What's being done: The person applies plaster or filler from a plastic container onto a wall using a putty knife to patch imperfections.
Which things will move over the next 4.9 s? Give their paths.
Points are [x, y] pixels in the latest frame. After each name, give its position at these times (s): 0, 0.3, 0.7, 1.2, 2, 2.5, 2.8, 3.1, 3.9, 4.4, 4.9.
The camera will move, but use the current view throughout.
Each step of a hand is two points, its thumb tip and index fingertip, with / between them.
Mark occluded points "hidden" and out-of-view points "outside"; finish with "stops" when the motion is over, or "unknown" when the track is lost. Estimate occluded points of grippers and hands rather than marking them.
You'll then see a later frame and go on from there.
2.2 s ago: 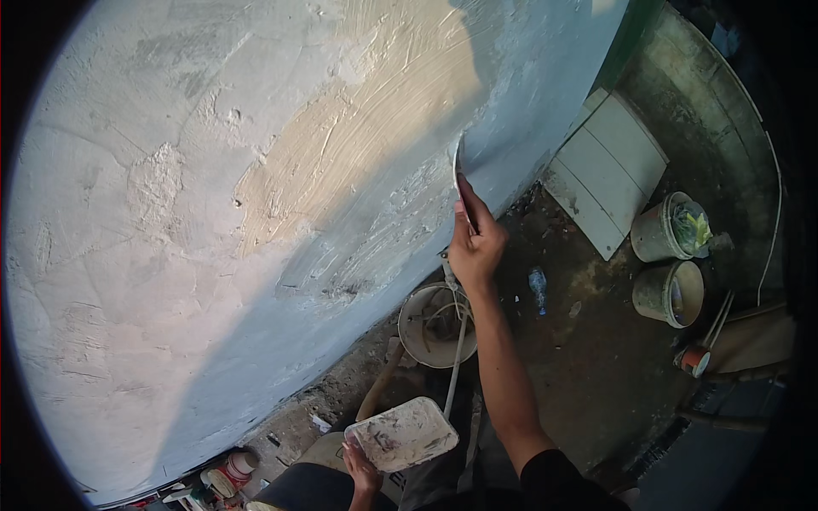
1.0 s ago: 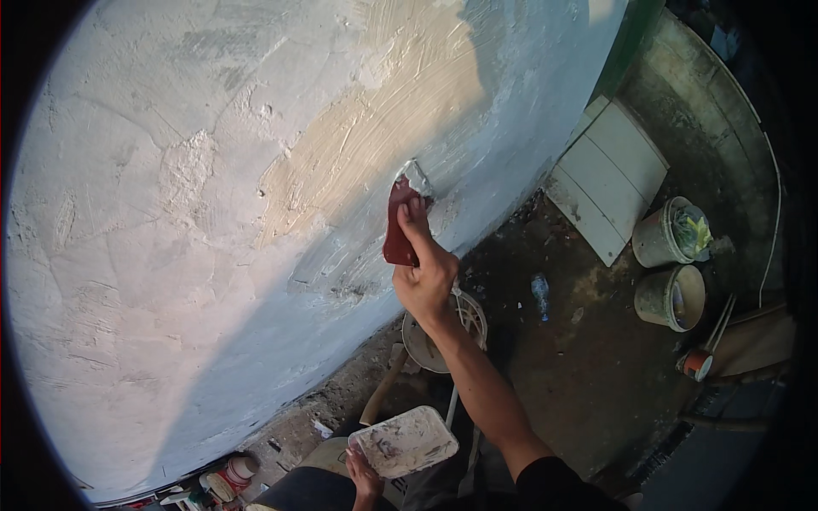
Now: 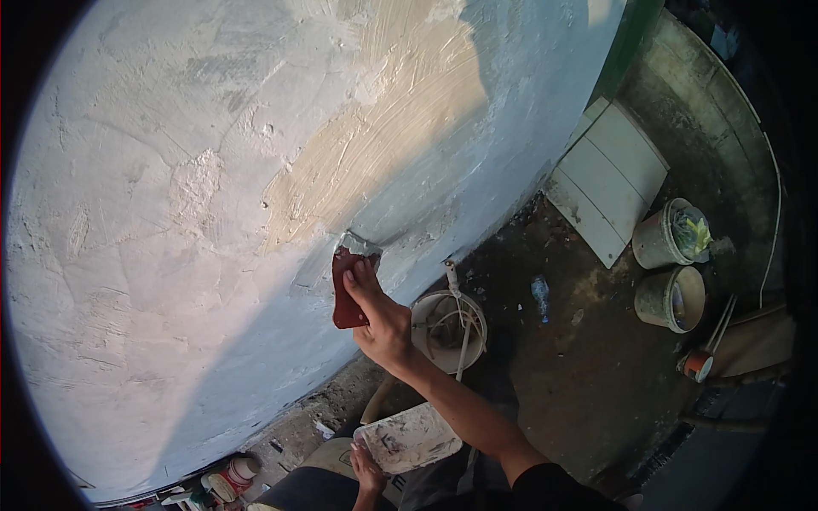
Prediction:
red putty knife: [353, 276] [309, 335] [406, 231] [307, 326] [303, 344] [470, 370] [470, 368] [500, 363] [510, 373] [501, 370] [483, 369]
rectangular plastic plaster container: [408, 439] [415, 444] [421, 445] [413, 449] [417, 438] [448, 384] [452, 383] [454, 375] [469, 362] [477, 360] [490, 362]
left hand: [354, 447]/[371, 435] [372, 453]/[373, 439] [364, 453]/[384, 442] [371, 451]/[380, 443] [380, 446]/[373, 431] [390, 393]/[408, 380] [402, 392]/[412, 374] [411, 395]/[413, 371] [426, 384]/[428, 359] [432, 372]/[437, 353] [437, 370]/[450, 353]
right hand: [364, 310]/[350, 271] [335, 361]/[310, 333] [406, 264]/[413, 229] [327, 361]/[308, 327] [333, 370]/[305, 343] [500, 383]/[490, 369] [508, 380]/[488, 367] [522, 376]/[515, 363] [521, 375]/[511, 370] [515, 375]/[507, 370] [502, 365]/[488, 365]

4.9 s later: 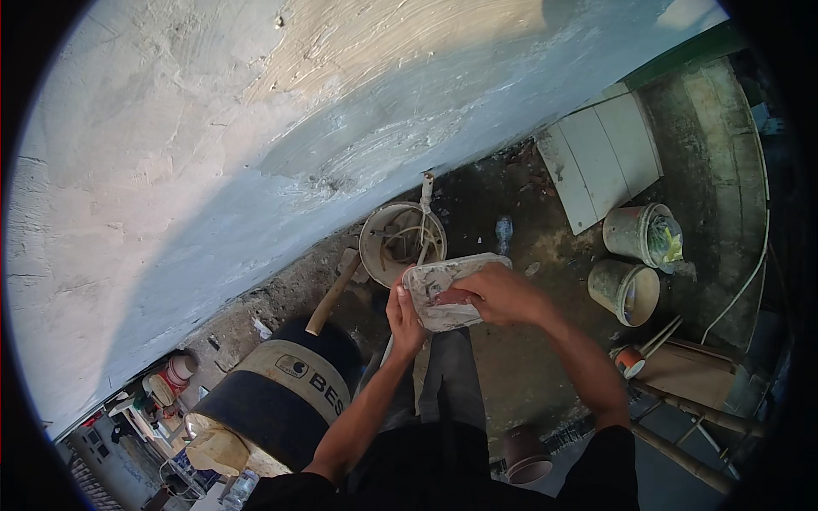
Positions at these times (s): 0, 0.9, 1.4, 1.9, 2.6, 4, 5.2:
red putty knife: [450, 298] [449, 286] [447, 312] [443, 298] [459, 190] [445, 157] [438, 194]
rectangular plastic plaster container: [455, 291] [458, 293] [457, 284] [445, 271] [373, 252] [361, 285] [365, 301]
left hand: [399, 288]/[415, 272] [407, 283]/[422, 270] [399, 278]/[420, 271] [388, 271]/[407, 262] [317, 262]/[330, 252] [306, 295]/[318, 284] [311, 311]/[319, 302]
right hand: [471, 299]/[457, 296] [480, 298]/[458, 286] [473, 314]/[450, 312] [475, 303]/[453, 299] [459, 207]/[458, 198] [439, 171]/[449, 155] [428, 207]/[431, 197]

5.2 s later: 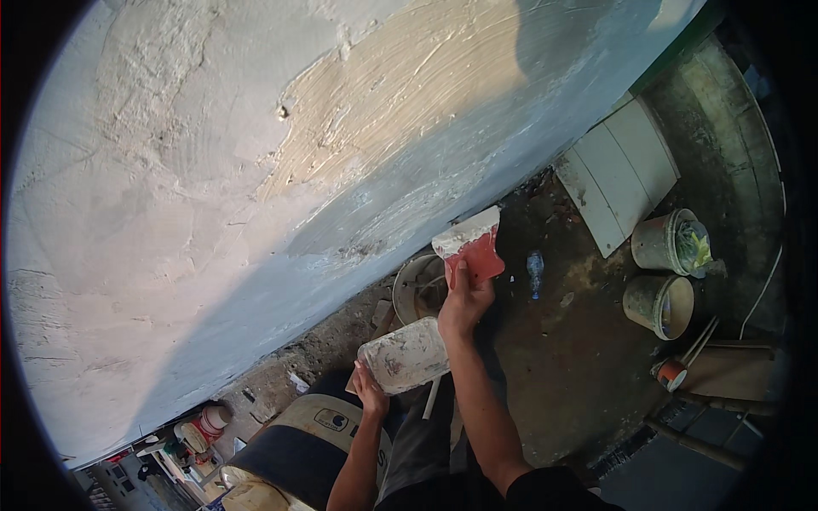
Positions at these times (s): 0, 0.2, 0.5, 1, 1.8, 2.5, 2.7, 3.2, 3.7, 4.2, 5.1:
red putty knife: [472, 247] [492, 184] [452, 196] [443, 254] [481, 200] [427, 232] [420, 245] [477, 193] [421, 234] [482, 194] [511, 208]
rectangular plastic plaster container: [405, 355] [411, 355] [407, 358] [408, 357] [407, 365] [411, 363] [409, 366] [410, 365] [408, 367] stops
left hand: [350, 368]/[358, 358] [366, 367]/[364, 356] [367, 369]/[360, 358] [352, 367]/[363, 357] [354, 370]/[366, 358] [355, 367]/[365, 358] [355, 369]/[368, 361] [357, 371]/[366, 358] [353, 371]/[367, 362] [358, 372]/[368, 362] [360, 375]/[371, 365]
right hand: [463, 262]/[465, 251] [473, 206]/[488, 187] [434, 223]/[458, 186] [446, 280]/[448, 258] [481, 221]/[483, 196] [429, 259]/[428, 225] [413, 267]/[415, 245] [471, 211]/[478, 193] [417, 257]/[424, 226] [471, 208]/[477, 194] [505, 220]/[511, 209]

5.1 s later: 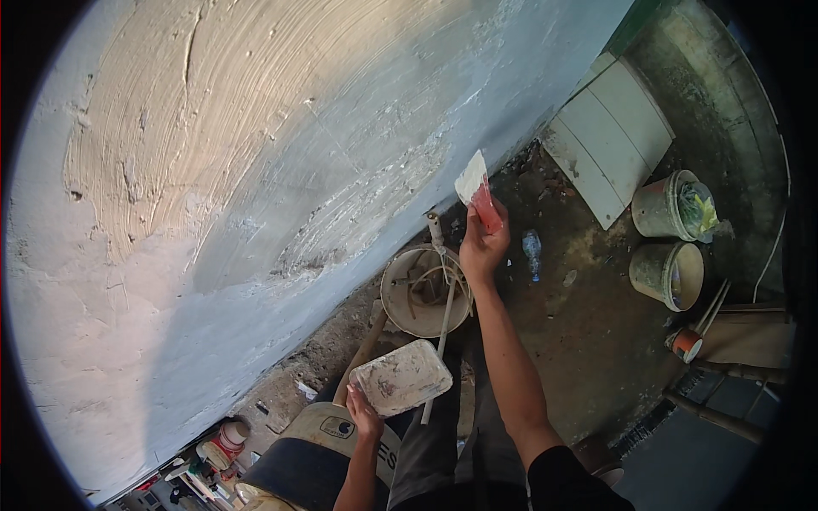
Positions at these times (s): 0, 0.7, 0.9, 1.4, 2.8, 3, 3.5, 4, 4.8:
red putty knife: [478, 192] [372, 249] [402, 252] [393, 220] [352, 265] [408, 256] [418, 211] [447, 202] [421, 233]
rectangular plastic plaster container: [401, 378] [402, 382] [405, 380] [400, 385] [391, 391] [397, 389] [397, 388] [399, 387] [401, 393]
left hand: [345, 387]/[359, 375] [348, 389]/[358, 380] [352, 387]/[366, 375] [346, 393]/[362, 381] [342, 400]/[355, 388] [344, 399]/[359, 387] [345, 398]/[358, 387] [345, 397]/[360, 385] [348, 400]/[366, 390]
right hand: [473, 206]/[478, 192] [373, 271]/[369, 244] [407, 275]/[404, 255] [392, 241]/[389, 210] [362, 291]/[359, 264] [404, 275]/[404, 254] [418, 219]/[420, 210] [440, 223]/[447, 202] [412, 259]/[421, 230]

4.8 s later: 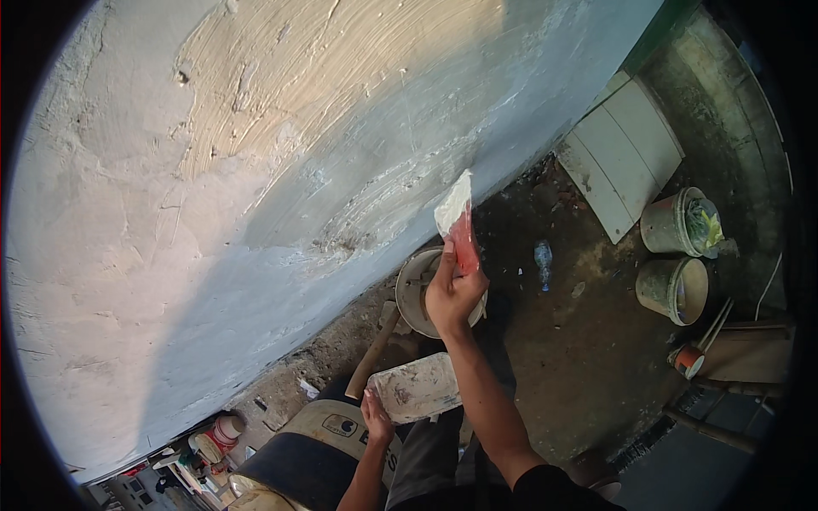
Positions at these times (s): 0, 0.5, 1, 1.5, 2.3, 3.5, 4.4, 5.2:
red putty knife: [459, 222] [378, 234] [482, 191] [339, 278] [415, 231] [316, 313] [507, 410] [510, 386]
rectangular plastic plaster container: [417, 388] [412, 392] [420, 388] [421, 390] [420, 401] [420, 388] [438, 393] [461, 394]
left hand: [363, 392]/[381, 384] [368, 390]/[384, 384] [366, 389]/[380, 379] [367, 391]/[383, 384] [375, 398]/[390, 389] [373, 405]/[373, 394] [370, 403]/[385, 381] [382, 393]/[401, 368]
right hand: [449, 247]/[459, 220] [374, 267]/[382, 220] [468, 221]/[487, 186] [349, 308]/[341, 265] [403, 248]/[419, 219] [308, 340]/[311, 348] [523, 420]/[526, 400] [531, 401]/[525, 376]

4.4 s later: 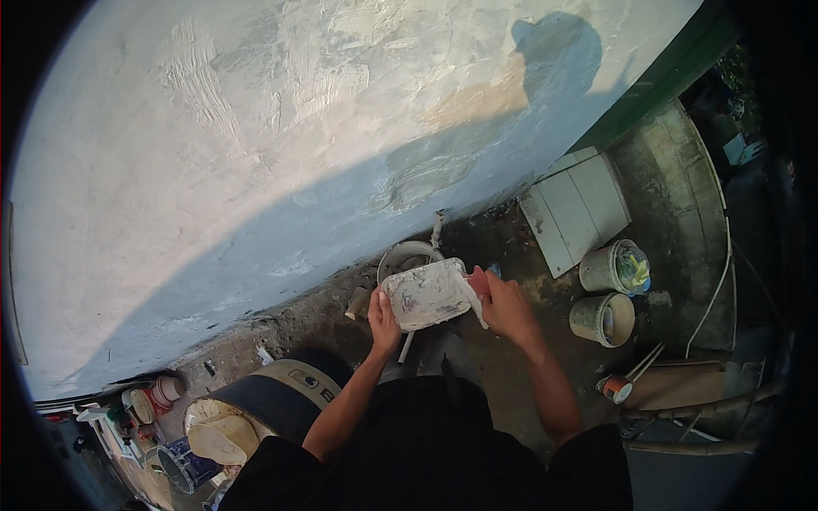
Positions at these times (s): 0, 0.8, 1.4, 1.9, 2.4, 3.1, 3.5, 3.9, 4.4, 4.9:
red putty knife: [477, 289] [481, 260] [476, 248] [471, 246] [455, 277] [457, 270] [452, 278] [471, 271] [485, 271] [497, 256]
rectangular plastic plaster container: [428, 294] [447, 286] [449, 276] [458, 280] [458, 270] [470, 275] [468, 263] [476, 275] [479, 273] [479, 257]
left hand: [382, 294]/[393, 285] [399, 278]/[411, 268] [402, 265]/[414, 257] [415, 265]/[427, 256] [409, 260]/[428, 259] [424, 256]/[441, 254] [417, 250]/[437, 251] [427, 252]/[446, 254] [431, 252]/[447, 252] [431, 242]/[444, 237]
right hand: [486, 296]/[487, 282] [492, 270]/[489, 255] [489, 255]/[483, 243] [479, 259]/[466, 250] [471, 281]/[462, 280] [480, 268]/[456, 270] [483, 274]/[460, 280] [485, 271]/[466, 273] [497, 275]/[483, 269] [509, 265]/[499, 252]

